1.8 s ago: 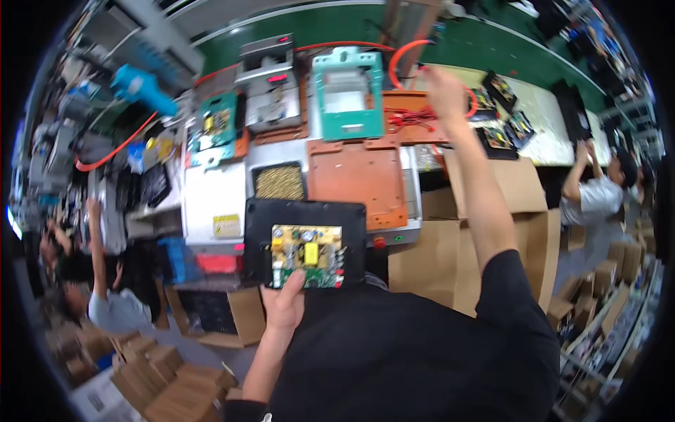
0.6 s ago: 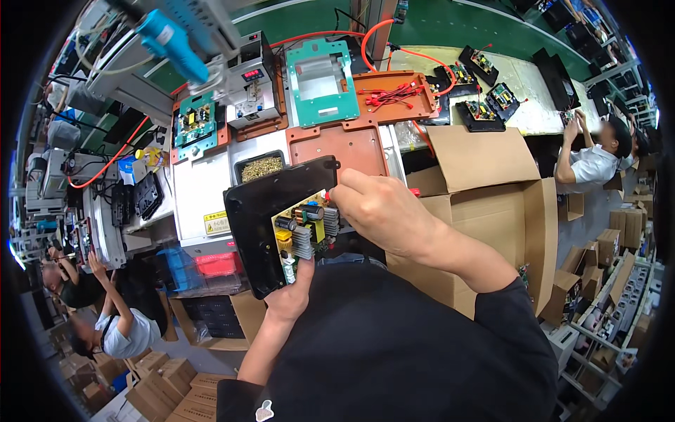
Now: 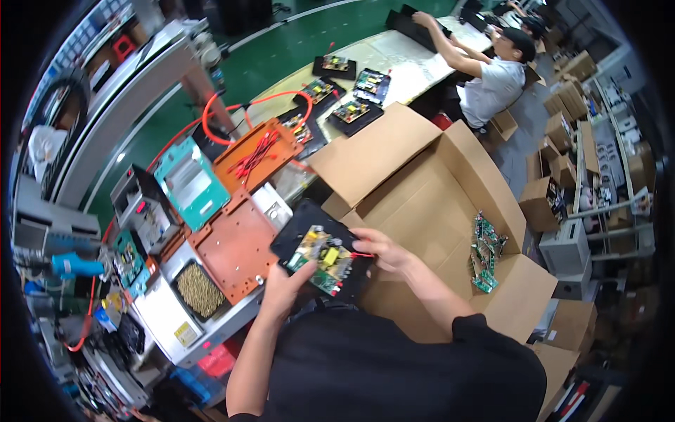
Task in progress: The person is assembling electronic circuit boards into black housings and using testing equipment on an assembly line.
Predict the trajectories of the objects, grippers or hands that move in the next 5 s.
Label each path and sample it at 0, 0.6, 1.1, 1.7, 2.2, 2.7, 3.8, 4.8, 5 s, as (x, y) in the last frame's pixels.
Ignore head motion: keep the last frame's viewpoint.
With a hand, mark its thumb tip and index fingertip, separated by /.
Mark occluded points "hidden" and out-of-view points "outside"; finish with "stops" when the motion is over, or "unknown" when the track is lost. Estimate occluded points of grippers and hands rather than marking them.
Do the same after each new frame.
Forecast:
black housing with circuit boards: (323, 254) (389, 141) (363, 85) hidden hidden hidden hidden hidden hidden
black plastic housing: (131, 333) (131, 333) (131, 333) (131, 333) (132, 332) (110, 338) (244, 240) (234, 245) (234, 245)
narrow green circuit board: hidden hidden hidden hidden hidden hidden (476, 251) (250, 256) (247, 253)
left hand: (313, 263)/(310, 252) (317, 276)/(314, 260) (277, 308)/(272, 294) (196, 348)/(191, 341) (148, 345)/(136, 334) (127, 355)/(118, 349) (254, 279)/(257, 262) (238, 272)/(234, 262) (235, 271)/(231, 262)
right hand: (353, 244)/(342, 238) (404, 148)/(399, 148) (381, 92)/(378, 83) (295, 220)/(287, 224) (219, 354)/(212, 358) (198, 375)/(190, 375) (468, 254)/(474, 249) (265, 250)/(256, 240) (263, 247)/(256, 239)

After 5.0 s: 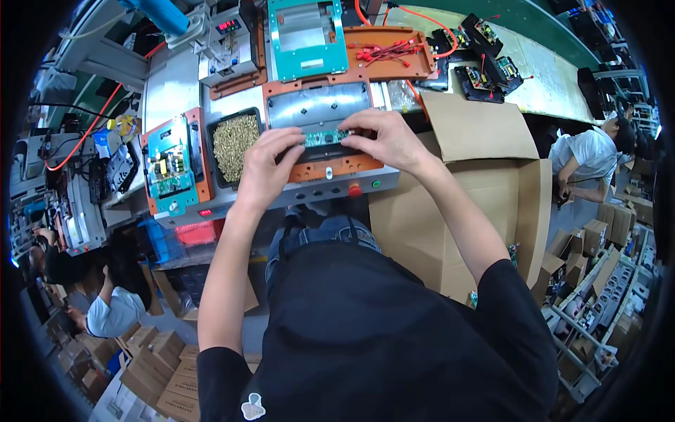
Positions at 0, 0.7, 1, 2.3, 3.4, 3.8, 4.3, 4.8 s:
teal hinged fixture lid: (307, 36) (307, 36) (308, 33) (319, 127) stops
yellow power circuit board: hidden hidden hidden hidden (155, 214) (146, 235) (317, 130) (321, 127)
left hand: (298, 149)/(300, 137) (341, 181)/(335, 151) unknown
right hand: (348, 143)/(345, 130) (348, 152)/(348, 141) (329, 24)/(331, 1) (339, 153)/(340, 147) (182, 274)/(181, 271) (162, 254)/(165, 223) (341, 139)/(324, 116) (337, 142)/(332, 121)

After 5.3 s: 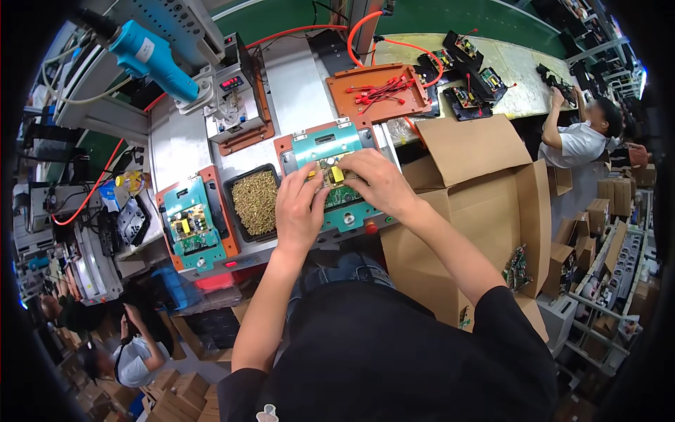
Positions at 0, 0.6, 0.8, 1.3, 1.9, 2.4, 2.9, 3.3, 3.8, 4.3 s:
black housing with circuit boards: (190, 224) (190, 224) (190, 224) (190, 224) (227, 200) (207, 213) (301, 245) (325, 260) (304, 257) (274, 240)
teal hinged fixture lid: (192, 226) (192, 226) (192, 226) (176, 230) (175, 146) stops
yellow power circuit board: (332, 174) (310, 95) stops
short red connector wire: hidden hidden hidden hidden hidden hidden hidden (395, 93) (375, 52) (345, 231)
left hand: (325, 190)/(320, 176) (240, 288)/(238, 282) (206, 269)/(195, 262) (184, 283)/(180, 274) (192, 291)/(194, 285) (204, 283)/(197, 260) (297, 268)/(298, 239) (331, 283)/(314, 250) (312, 282)/(286, 251) (301, 274)/(269, 245)
right hand: (349, 182)/(343, 165) (329, 232)/(338, 240) (317, 255)/(325, 262) (195, 257)/(187, 253) (196, 176)/(198, 171) (207, 204)/(197, 190) (481, 253)/(480, 251) (397, 102)/(396, 98) (382, 55)/(379, 50) (355, 232)/(355, 226)

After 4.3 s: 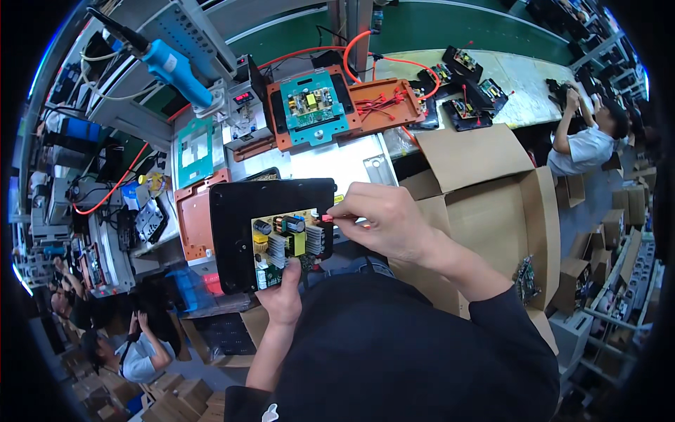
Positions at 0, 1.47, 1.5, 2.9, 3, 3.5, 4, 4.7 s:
black housing with circuit boards: (274, 234) (330, 208) (331, 209) hidden hidden hidden hidden hidden
black plastic housing: (149, 219) (149, 219) (149, 219) (149, 219) (149, 219) (149, 222) (215, 208) (206, 214)
short red connector wire: (329, 218) (368, 221) (371, 221) hidden hidden hidden hidden hidden
left hand: (293, 262)/(266, 234) (337, 232)/(330, 217) (334, 229)/(328, 213) (189, 250)/(192, 245) (165, 253)/(162, 248) (137, 231)/(134, 220) (207, 241)/(213, 221) (236, 249)/(241, 239)
right hand: (339, 220)/(337, 214) (377, 226)/(376, 210) (381, 228)/(377, 206) (489, 154)/(488, 155) (473, 175)/(472, 174) (413, 237)/(413, 234) (452, 264)/(453, 259) (511, 287)/(513, 281)

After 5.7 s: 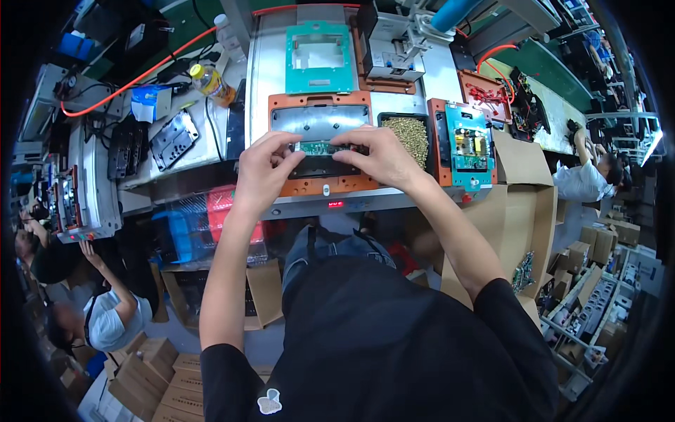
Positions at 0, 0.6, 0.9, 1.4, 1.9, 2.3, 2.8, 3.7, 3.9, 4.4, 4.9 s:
teal hinged fixture lid: (319, 58) (319, 58) (319, 58) (319, 58) (324, 140) (328, 146) (323, 141) (323, 79) stops
narrow green circuit board: (320, 149) (324, 164) stops
yellow power circuit board: hidden hidden hidden hidden hidden hidden hidden (223, 199) (251, 201) (324, 142) (322, 143)
left hand: (296, 154)/(295, 139) (306, 174)/(307, 163) (306, 173)/(308, 163) (342, 197)/(330, 168) (344, 197)/(333, 169) (326, 215)/(321, 196) (329, 195)/(331, 186) (216, 201)/(225, 193) (258, 219)/(268, 199) (314, 164)/(310, 140) (312, 160)/(309, 142)
right hand: (340, 158)/(335, 142) (340, 175)/(336, 157) (342, 172)/(337, 159) (331, 103)/(325, 92) (360, 172)/(344, 166) (338, 156)/(337, 155) (338, 153)/(336, 150) (294, 234)/(284, 217) (290, 227)/(271, 195) (340, 159)/(336, 133) (337, 159)/(332, 137)

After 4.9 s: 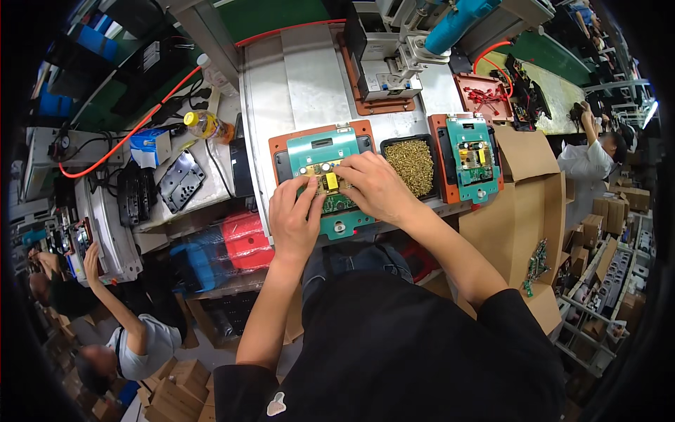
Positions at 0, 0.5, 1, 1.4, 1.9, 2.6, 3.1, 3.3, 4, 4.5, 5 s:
black plastic housing: (470, 156) (470, 156) (470, 156) (470, 156) (470, 156) (478, 149) (451, 220) (448, 214) (440, 191) (461, 184) (511, 121)
teal hinged fixture lid: (472, 159) (472, 159) (472, 159) (473, 160) (504, 143) (477, 78) stops
narrow green circuit board: (477, 175) (477, 175) (477, 175) (477, 175) (477, 175) (479, 214) (478, 247) (474, 241) hidden hidden hidden
yellow power circuit board: (474, 156) (474, 156) (474, 156) (474, 156) (474, 156) (482, 159) (454, 228) (452, 218) (461, 203) (474, 196) (514, 121)
yellow power circuit board: (328, 179) (332, 100) stops
short red connector wire: hidden hidden hidden hidden hidden hidden hidden (481, 56) (524, 176) (510, 165) (527, 141)
left hand: (320, 196)/(315, 180) (281, 249)/(268, 224) (334, 240)/(339, 226) (433, 228)/(442, 222) (432, 237)/(440, 230) (446, 225)/(426, 200) (462, 240)/(435, 215) (460, 238)/(431, 213) (466, 231)/(459, 209) (479, 218)/(474, 201) (517, 189)/(506, 161)
right hand: (345, 192)/(337, 172) (434, 218)/(434, 210) (486, 198)/(484, 203) (462, 192)/(471, 193) (503, 144)/(510, 139) (490, 137)/(492, 133) (453, 86)/(452, 81) (483, 59)/(480, 56) (525, 179)/(523, 174) (515, 170)/(510, 164) (527, 139)/(524, 135)

